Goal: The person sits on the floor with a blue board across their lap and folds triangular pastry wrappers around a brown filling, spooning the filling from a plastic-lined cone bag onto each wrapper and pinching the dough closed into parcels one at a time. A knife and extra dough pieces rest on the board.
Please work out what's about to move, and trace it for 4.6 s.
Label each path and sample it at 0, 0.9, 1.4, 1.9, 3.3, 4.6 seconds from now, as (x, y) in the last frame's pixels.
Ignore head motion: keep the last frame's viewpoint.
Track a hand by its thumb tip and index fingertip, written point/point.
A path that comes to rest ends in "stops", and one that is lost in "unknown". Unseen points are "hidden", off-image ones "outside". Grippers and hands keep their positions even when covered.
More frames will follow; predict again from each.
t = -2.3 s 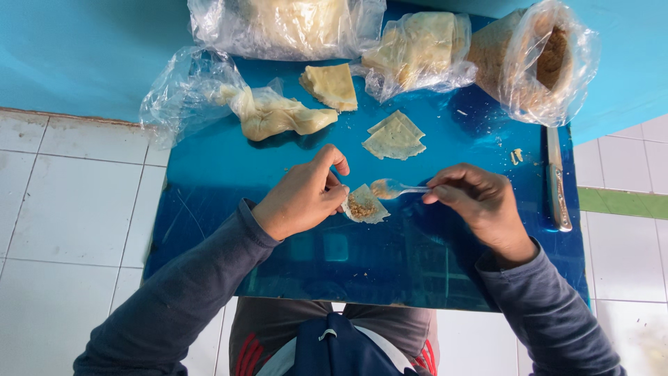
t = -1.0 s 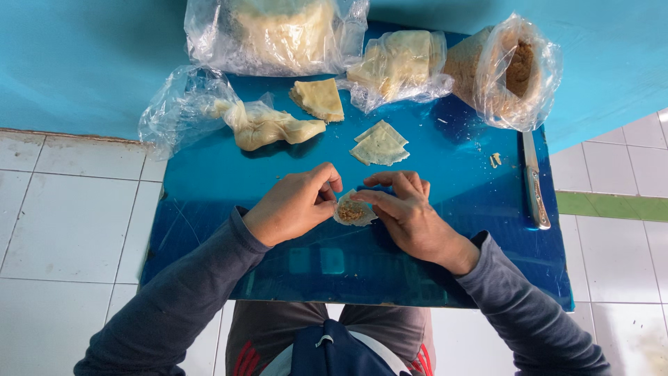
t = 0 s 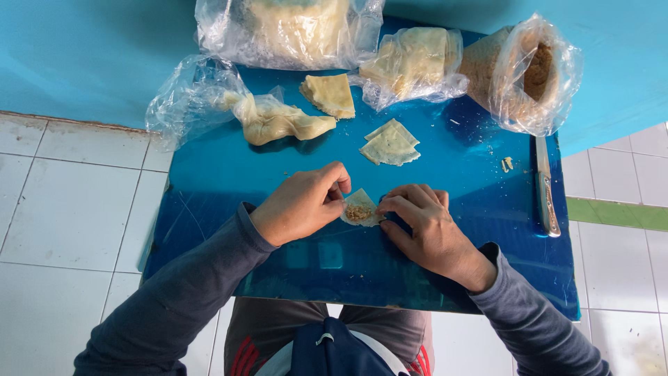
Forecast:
left hand: (344, 203)/(341, 189) (355, 214)/(352, 195) (355, 217)/(351, 205) (353, 231)/(354, 217) (360, 222)/(355, 210) (357, 226)/(348, 218)
right hand: (385, 228)/(380, 213) (376, 215)/(370, 206) (365, 226)/(361, 215) (372, 228)/(362, 213) (367, 241)/(366, 225) (367, 225)/(366, 221)

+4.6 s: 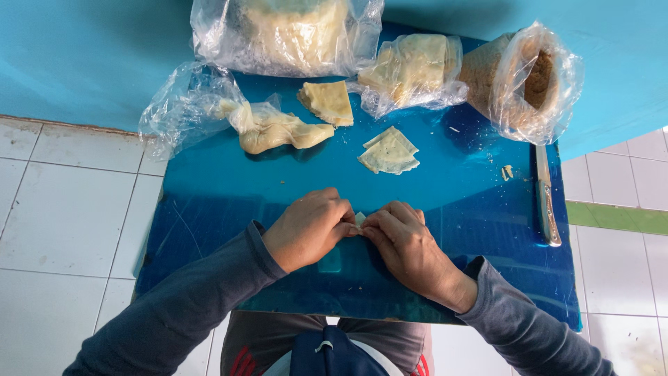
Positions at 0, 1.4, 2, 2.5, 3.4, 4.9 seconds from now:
triangular pastry wrapper: (359, 222) (359, 219) (358, 220) (356, 206) (397, 223) hidden
left hand: (356, 234)/(346, 225) (355, 225)/(349, 219) (355, 226)/(343, 220) (351, 205)/(343, 203) (350, 166)/(344, 156) (371, 197)/(368, 158)
right hand: (365, 233)/(365, 229) (363, 231)/(366, 221) (373, 235)/(364, 216) (357, 234)/(360, 191) (403, 232)/(401, 223) (368, 164)/(376, 155)

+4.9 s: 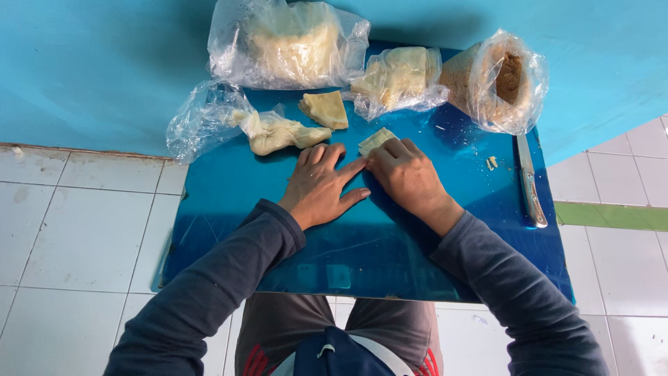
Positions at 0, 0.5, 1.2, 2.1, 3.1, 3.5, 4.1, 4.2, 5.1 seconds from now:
clear plastic spoon: hidden hidden hidden hidden (503, 102) (512, 98) (506, 100) (505, 102) (423, 164)
triangular pastry wrapper: (378, 142) (395, 141) (394, 144) (377, 189) (370, 196) (370, 197) stops
left hand: (369, 193)/(365, 159) (376, 186)/(369, 142) (372, 184)/(366, 148) (360, 198)/(357, 179) (352, 204)/(350, 195) stops
right hand: (366, 164)/(372, 155) (402, 131)/(398, 131) (402, 135)/(400, 133) (531, 109)/(534, 103) (518, 107)/(516, 105) (544, 103)/(535, 99) (521, 106)/(518, 102) (525, 104)/(521, 100) (468, 170)/(458, 167)

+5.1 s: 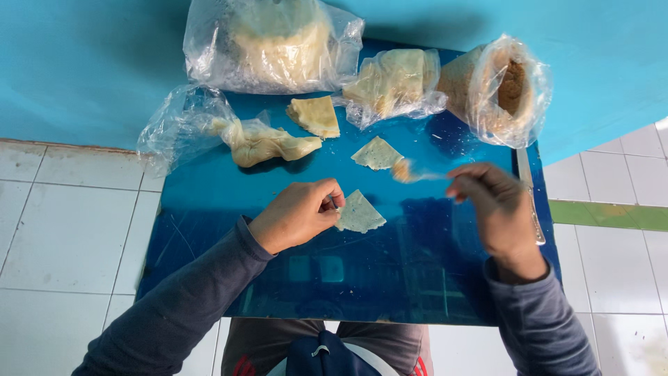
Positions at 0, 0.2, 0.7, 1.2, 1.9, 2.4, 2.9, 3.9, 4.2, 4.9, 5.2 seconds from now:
clear plastic spoon: (417, 174) (381, 208) (375, 218) (375, 221) (387, 203) (519, 101) hidden hidden hidden hidden hidden
left hand: (339, 214)/(337, 205) (338, 216)/(335, 204) (338, 213)/(335, 204) (339, 215)/(337, 205) (338, 211)/(333, 202) (344, 207)/(341, 199) (350, 215)/(344, 206) (352, 222)/(344, 210) (349, 230)/(351, 219) (349, 236)/(353, 215) (352, 227)/(351, 217)
right hand: (465, 182)/(454, 179) (420, 209)/(413, 203) (412, 230)/(400, 220) (405, 238)/(396, 225) (438, 218)/(421, 215) (525, 132)/(530, 112) (384, 227)/(376, 214) (364, 227)/(364, 211) (364, 239)/(359, 221) (364, 226)/(361, 216) (365, 225)/(364, 218)

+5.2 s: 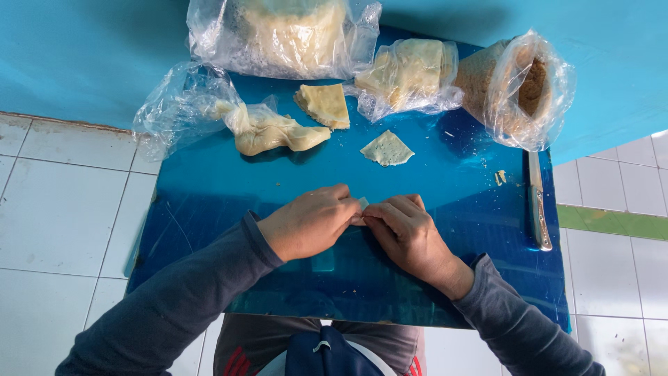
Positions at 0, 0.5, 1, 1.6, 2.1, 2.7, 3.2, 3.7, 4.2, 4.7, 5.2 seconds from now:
triangular pastry wrapper: (360, 212) (363, 214) (360, 212) (360, 208) (359, 205) (359, 195) (364, 191) (387, 192) hidden hidden hidden
left hand: (354, 222)/(354, 212) (358, 219)/(353, 204) (357, 222)/(352, 214) (358, 212)/(349, 206) (354, 205)/(351, 197) (343, 199)/(344, 194) (354, 195)/(346, 191) (355, 165)/(351, 153) (369, 178)/(365, 163) (359, 180)/(354, 169) (348, 179)/(345, 172)
right hand: (369, 221)/(368, 214) (364, 236)/(366, 221) (365, 222)/(366, 213) (362, 222)/(364, 204) (371, 215)/(367, 197) (368, 215)/(364, 184) (367, 207)/(368, 183) (391, 200)/(390, 189) (333, 322)/(328, 310) (385, 364)/(373, 341) (372, 157)/(376, 148)

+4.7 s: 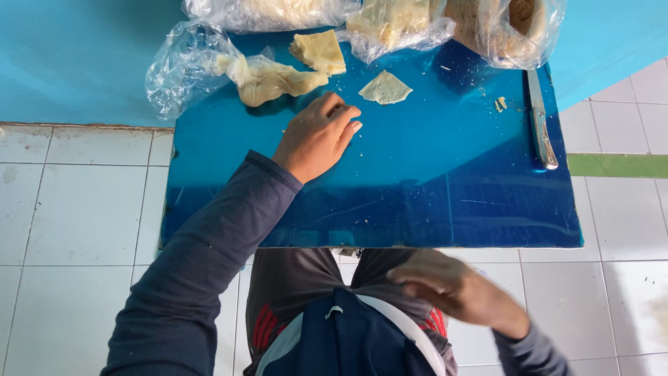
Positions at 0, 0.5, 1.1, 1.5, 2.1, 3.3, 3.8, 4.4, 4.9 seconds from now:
clear plastic spoon: hidden hidden hidden hidden (512, 37) (522, 33) (524, 31) (491, 52) (388, 151)
triangular pastry wrapper: (385, 89) (378, 86) (377, 107) (373, 145) (366, 144) (362, 146) (362, 146) (370, 150) (369, 151)
left hand: (361, 124)/(356, 115) (351, 127)/(348, 120) (347, 128)/(351, 126) (354, 147)/(350, 136) (346, 143)/(346, 134) (343, 145)/(340, 141) (342, 148)/(337, 144) (351, 151)/(347, 147) (354, 152)/(348, 150)
right hand: (403, 290)/(390, 272) (372, 100)/(374, 91) (386, 113)/(389, 109) (465, 84)/(463, 79) (513, 37)/(522, 40) (548, 28)/(549, 22) (548, 23)/(552, 20) (534, 71)/(533, 65) (423, 155)/(421, 145)

